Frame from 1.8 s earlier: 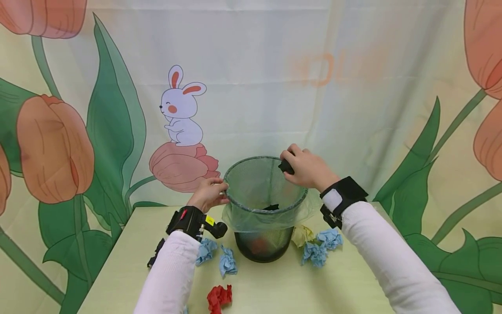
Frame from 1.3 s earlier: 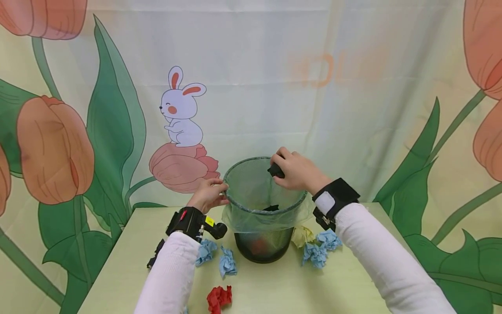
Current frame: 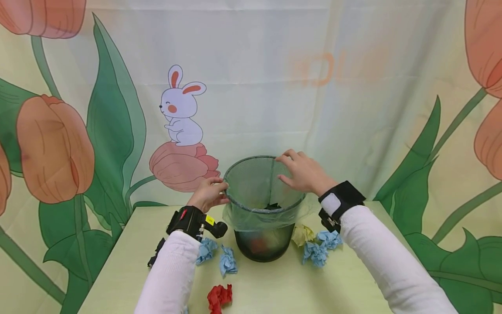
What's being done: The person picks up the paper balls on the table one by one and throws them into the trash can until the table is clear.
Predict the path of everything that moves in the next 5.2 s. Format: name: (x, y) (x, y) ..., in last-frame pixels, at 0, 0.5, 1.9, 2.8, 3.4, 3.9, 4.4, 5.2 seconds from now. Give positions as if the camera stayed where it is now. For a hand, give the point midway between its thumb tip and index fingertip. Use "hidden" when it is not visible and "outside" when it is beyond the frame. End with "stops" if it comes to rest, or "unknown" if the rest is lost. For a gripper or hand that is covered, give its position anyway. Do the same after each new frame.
blue crumpled paper ball: (315, 253) (315, 253) (315, 253) (308, 259) (305, 262) (307, 261) (317, 249) (325, 200)
right hand: (269, 167) (292, 168) (298, 217) (289, 251) (290, 252) (296, 253) (303, 238) (311, 196)

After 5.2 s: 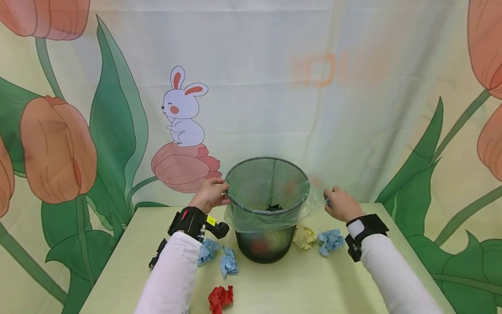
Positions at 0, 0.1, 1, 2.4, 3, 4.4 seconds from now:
blue crumpled paper ball: (327, 201) (327, 196) (308, 167) (277, 174) (274, 206) hidden
right hand: (312, 197) (312, 193) (295, 166) (261, 171) (259, 170) (305, 170)

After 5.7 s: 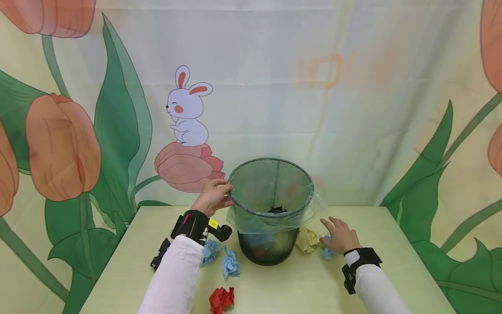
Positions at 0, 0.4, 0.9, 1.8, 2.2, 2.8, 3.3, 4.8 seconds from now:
blue crumpled paper ball: (329, 249) (329, 249) (328, 256) (328, 260) (333, 243) (339, 209) (340, 192) (315, 161)
right hand: (308, 221) (309, 234) (311, 245) (315, 250) (318, 235) (324, 204) (324, 189) (298, 161)

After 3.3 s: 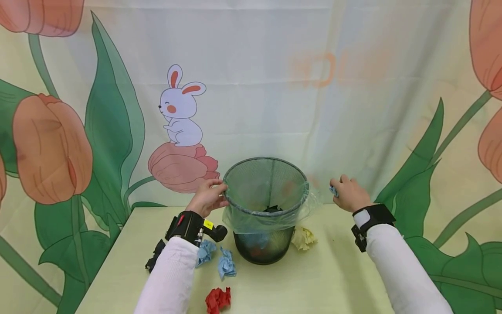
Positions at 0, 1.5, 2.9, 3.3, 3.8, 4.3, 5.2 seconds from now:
blue crumpled paper ball: (334, 190) (308, 160) (281, 174) (281, 174) hidden hidden hidden
right hand: (319, 187) (293, 160) (268, 173) (267, 173) (268, 173) (282, 166) (310, 179)

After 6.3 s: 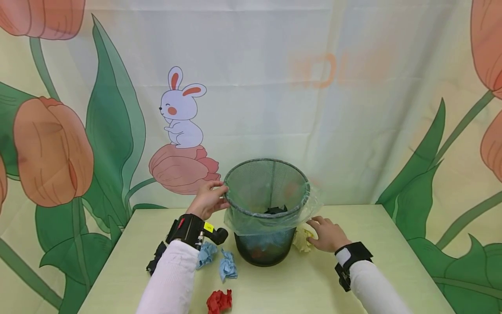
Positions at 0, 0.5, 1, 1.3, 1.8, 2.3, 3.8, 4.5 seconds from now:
yellow crumpled paper ball: (303, 241) (303, 241) (303, 241) (304, 250) (304, 254) (304, 258) (316, 221) (323, 196)
right hand: (295, 222) (289, 231) (289, 238) (290, 242) (291, 245) (292, 249) (303, 215) (310, 191)

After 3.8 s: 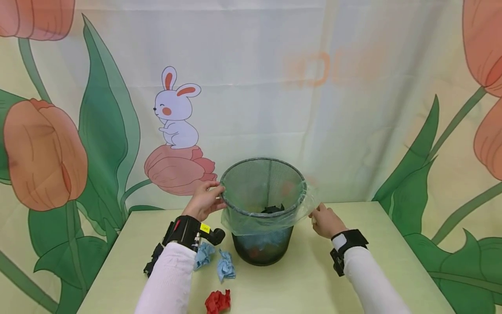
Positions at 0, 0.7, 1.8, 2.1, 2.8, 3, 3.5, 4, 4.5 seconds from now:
yellow crumpled paper ball: (313, 220) (320, 194) (313, 168) (303, 168) (279, 179) (273, 178) (269, 178) (252, 205) (252, 205)
right hand: (300, 213) (307, 190) (297, 168) (287, 168) (263, 176) (259, 178) (255, 177) (259, 172) (270, 170)

